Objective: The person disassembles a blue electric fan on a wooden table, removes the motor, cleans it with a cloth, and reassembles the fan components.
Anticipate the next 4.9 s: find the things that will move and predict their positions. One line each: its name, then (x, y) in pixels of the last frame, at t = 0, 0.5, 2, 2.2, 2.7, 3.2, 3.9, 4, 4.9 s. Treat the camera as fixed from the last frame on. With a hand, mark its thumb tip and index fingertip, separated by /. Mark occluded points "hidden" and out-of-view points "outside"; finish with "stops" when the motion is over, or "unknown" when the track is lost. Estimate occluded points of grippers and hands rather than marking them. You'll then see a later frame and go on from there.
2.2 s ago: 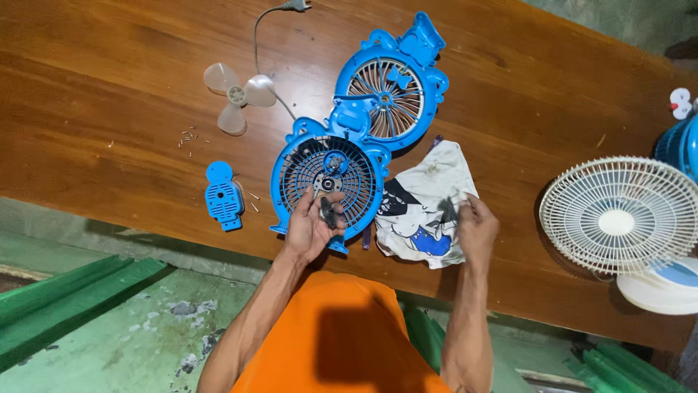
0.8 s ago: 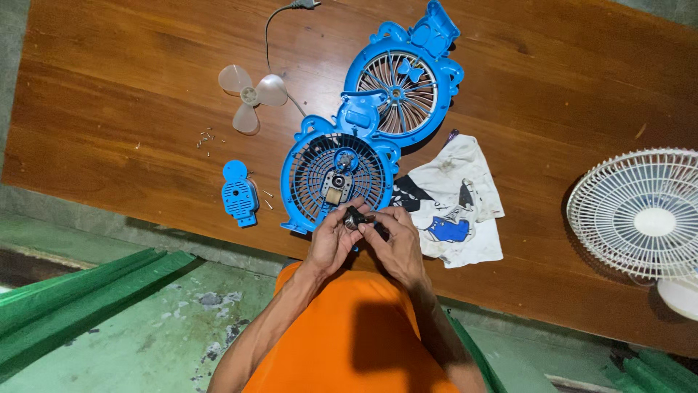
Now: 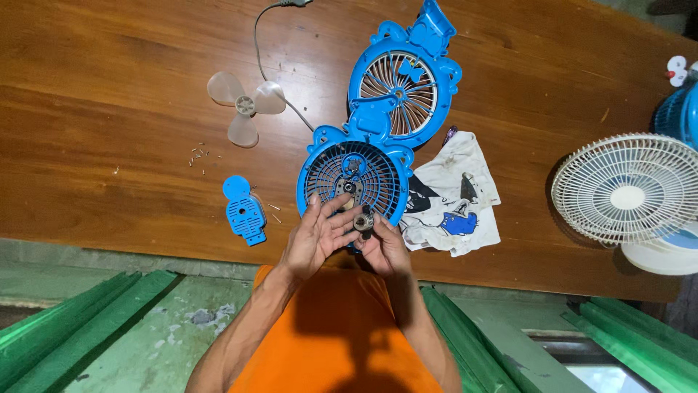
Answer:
metal motor rotor with shaft and bracket: (363, 222) (376, 206) (449, 207) (451, 204) (453, 202) (453, 204) (454, 210) (455, 211) (373, 212)
left hand: (311, 197)/(349, 196) (377, 219)/(380, 195) (452, 205)/(450, 198) (450, 204)/(451, 198) (448, 209)/(454, 194) (461, 216)/(457, 191) (466, 222)/(465, 193) (466, 222)/(466, 194) (369, 215)/(377, 210)
right hand: (378, 217)/(366, 210) (384, 217)/(367, 212) (462, 206)/(455, 209) (464, 205)/(457, 209) (465, 211)/(462, 210) (462, 212)/(455, 207) (460, 212)/(450, 208) (460, 212)/(450, 208) (399, 222)/(391, 229)

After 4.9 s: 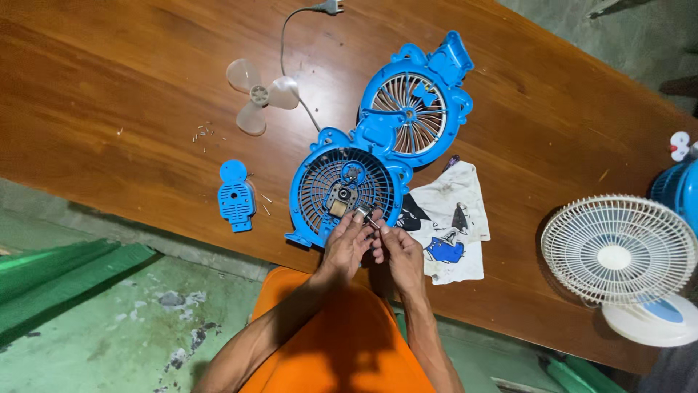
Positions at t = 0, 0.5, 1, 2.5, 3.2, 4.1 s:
metal motor rotor with shaft and bracket: (362, 215) (350, 208) (347, 198) stops
left hand: (357, 217)/(367, 214) (322, 205)/(342, 201) (311, 205)/(305, 189) (327, 216)/(331, 193) (328, 216)/(334, 185) (338, 191)/(330, 194)
right hand: (385, 229)/(376, 235) (376, 222)/(370, 226) (359, 202)/(364, 203) (348, 199)/(358, 201) (358, 206)/(364, 203) (359, 203)/(360, 199)

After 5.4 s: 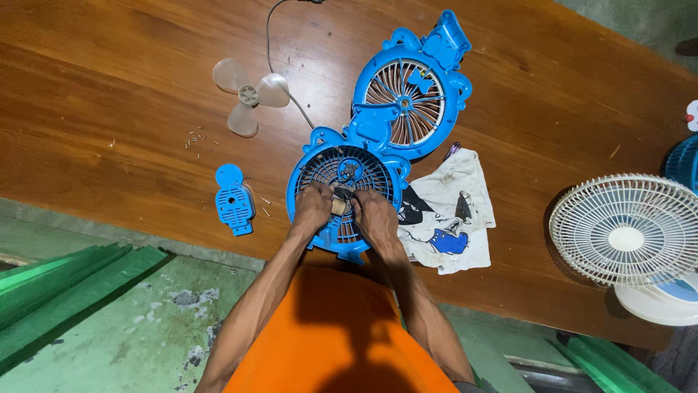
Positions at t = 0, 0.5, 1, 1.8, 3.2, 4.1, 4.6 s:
left hand: (330, 187)/(327, 193) (336, 202)/(323, 188) (342, 210)/(326, 191) (342, 209)/(328, 195) (338, 218)/(328, 203) (330, 199)/(330, 188) (335, 195)/(327, 188)
right hand: (354, 200)/(356, 194) (351, 202)/(357, 188) (349, 200)/(349, 196) (346, 199)/(348, 196) (339, 197)/(348, 201) (354, 204)/(354, 196) (356, 205)/(357, 197)

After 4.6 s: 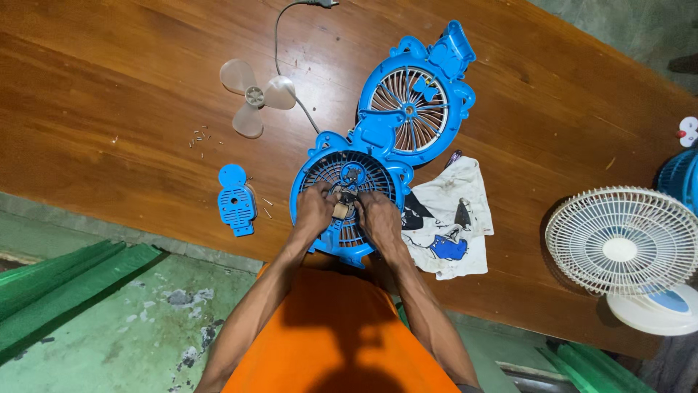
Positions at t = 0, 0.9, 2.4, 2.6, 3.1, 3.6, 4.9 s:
left hand: (338, 194)/(330, 186) (339, 187)/(330, 185) (327, 223)/(334, 200) (329, 216)/(337, 191) (337, 221)/(341, 203) (340, 232)/(338, 203) (331, 215)/(337, 185)
right hand: (359, 204)/(360, 196) (362, 196)/(364, 197) (348, 205)/(353, 195) (347, 203)/(353, 194) (340, 200)/(345, 191) (340, 194)/(345, 192) (359, 233)/(361, 202)

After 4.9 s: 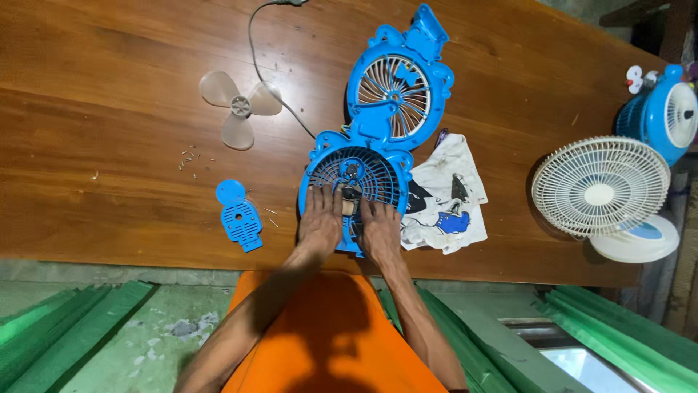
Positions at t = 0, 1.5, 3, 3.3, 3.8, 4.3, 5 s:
left hand: (335, 215)/(336, 185) (345, 211)/(337, 188) (352, 201)/(342, 199) (347, 198)/(342, 192) (337, 200)/(339, 187) (344, 197)/(340, 187) (346, 205)/(342, 193)
right hand: (366, 228)/(363, 198) (371, 218)/(371, 199) (382, 219)/(384, 203) (379, 221)/(380, 203) (371, 219)/(370, 197) (367, 217)/(367, 202) (361, 200)/(368, 189)

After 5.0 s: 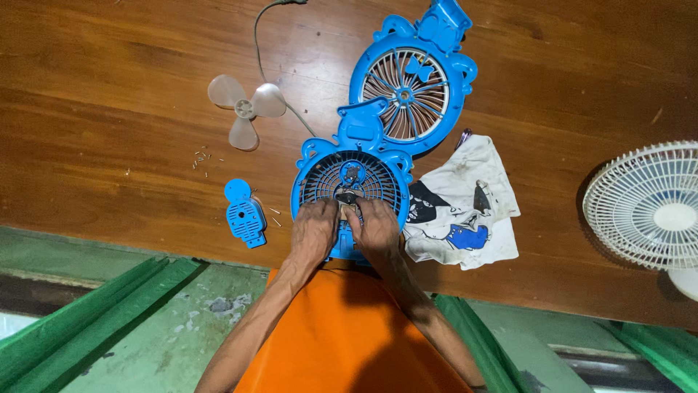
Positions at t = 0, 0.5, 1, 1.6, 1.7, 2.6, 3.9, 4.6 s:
left hand: (336, 215)/(334, 201) (341, 228)/(336, 214) (340, 227)/(336, 215) (342, 228)/(336, 215) (341, 227)/(335, 214) (324, 208)/(327, 197) (331, 199)/(334, 198) (349, 219)/(335, 206)

